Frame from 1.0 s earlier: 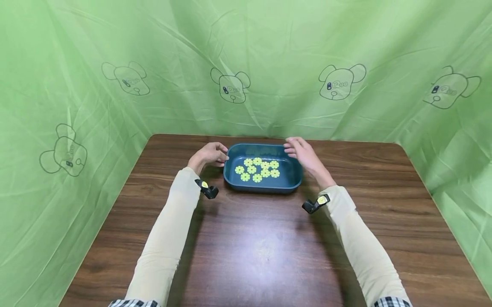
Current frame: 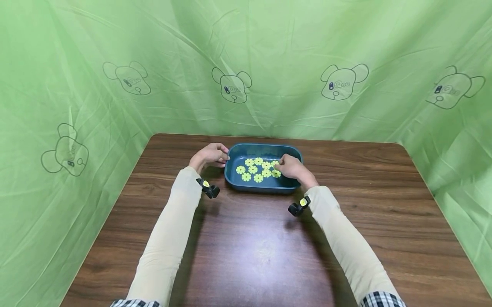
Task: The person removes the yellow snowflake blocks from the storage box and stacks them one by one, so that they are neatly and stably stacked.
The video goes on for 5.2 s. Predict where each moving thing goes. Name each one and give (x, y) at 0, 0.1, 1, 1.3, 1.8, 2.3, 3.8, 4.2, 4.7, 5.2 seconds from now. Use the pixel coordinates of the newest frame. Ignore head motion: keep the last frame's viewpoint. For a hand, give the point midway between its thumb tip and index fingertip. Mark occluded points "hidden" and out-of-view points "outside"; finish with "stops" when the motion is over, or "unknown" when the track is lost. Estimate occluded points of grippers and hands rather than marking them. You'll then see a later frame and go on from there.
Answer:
yellow snowflake block: (276, 174) (276, 174) (274, 171) (272, 163) (282, 155) (297, 155) (323, 175) stops
right hand: (278, 168) (279, 169) (275, 170) (274, 162) (285, 153) (302, 153) (328, 175) (331, 177) (329, 169) (317, 157)

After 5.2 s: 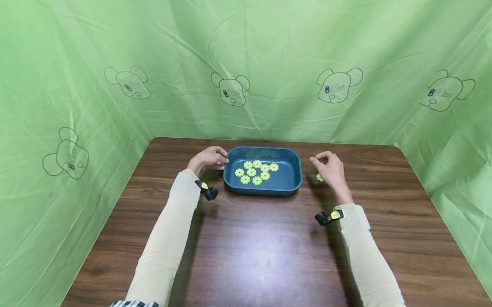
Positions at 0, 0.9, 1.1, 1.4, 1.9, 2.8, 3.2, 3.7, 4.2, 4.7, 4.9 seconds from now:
yellow snowflake block: (265, 176) (265, 176) (265, 176) (265, 176) (265, 176) (264, 176) (263, 171) (265, 163) (277, 156) (290, 155) (294, 155)
right hand: (314, 158) (282, 154) (275, 157) (268, 161) (267, 166) (267, 175) (267, 170) (269, 162) (281, 155) (295, 154) (299, 154)

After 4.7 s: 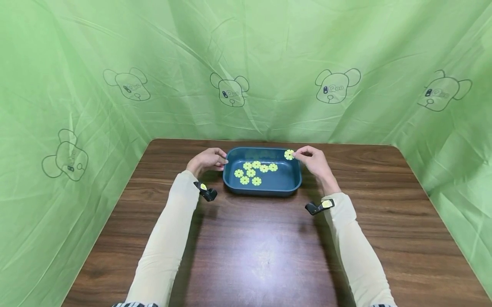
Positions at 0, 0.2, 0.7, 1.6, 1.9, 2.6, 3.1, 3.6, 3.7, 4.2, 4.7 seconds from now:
yellow snowflake block: (289, 154) (293, 155) (301, 159) (317, 170) (320, 176) stops
right hand: (294, 154) (298, 154) (306, 160) (324, 170) (327, 175) (328, 176) (328, 175) (329, 169) (328, 168) (318, 159) (298, 156)

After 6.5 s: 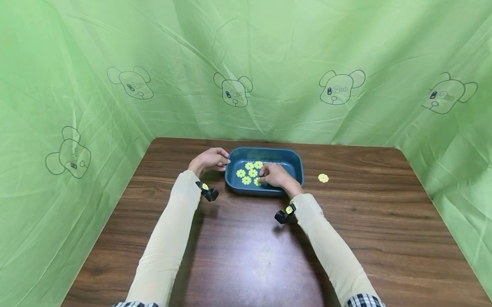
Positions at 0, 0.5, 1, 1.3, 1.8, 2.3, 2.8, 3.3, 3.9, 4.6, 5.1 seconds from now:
yellow snowflake block: (258, 182) (258, 181) (257, 181) (256, 177) (261, 170) (272, 161) (284, 161) (297, 161) (308, 161) (321, 173) (325, 177)
right hand: (259, 179) (259, 182) (259, 181) (258, 176) (264, 169) (276, 162) (289, 160) (302, 161) (314, 163) (326, 173) (331, 178)

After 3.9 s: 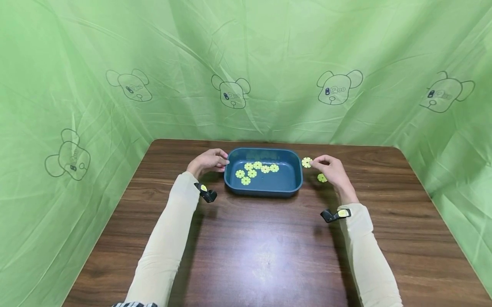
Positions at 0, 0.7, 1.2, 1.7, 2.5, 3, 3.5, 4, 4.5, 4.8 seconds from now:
yellow snowflake block: (307, 162) (319, 173) (323, 177) stops
right hand: (312, 163) (325, 173) (330, 178) (329, 178) (332, 172) (330, 161) (320, 155) (304, 154) (287, 157) (280, 158)

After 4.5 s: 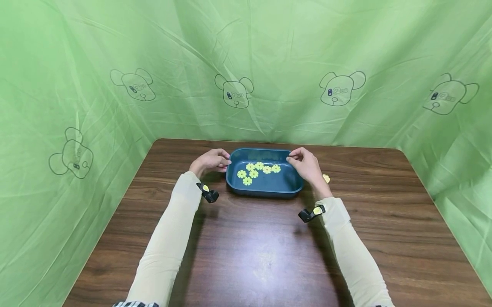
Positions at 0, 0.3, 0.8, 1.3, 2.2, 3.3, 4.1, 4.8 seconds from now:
yellow snowflake block: (276, 169) (276, 169) (276, 169) (275, 169) (272, 171) (278, 159) (296, 157) (311, 163)
right hand: (289, 157) (282, 158) (274, 161) (275, 164) (274, 171) (281, 157) (301, 155) (317, 162)

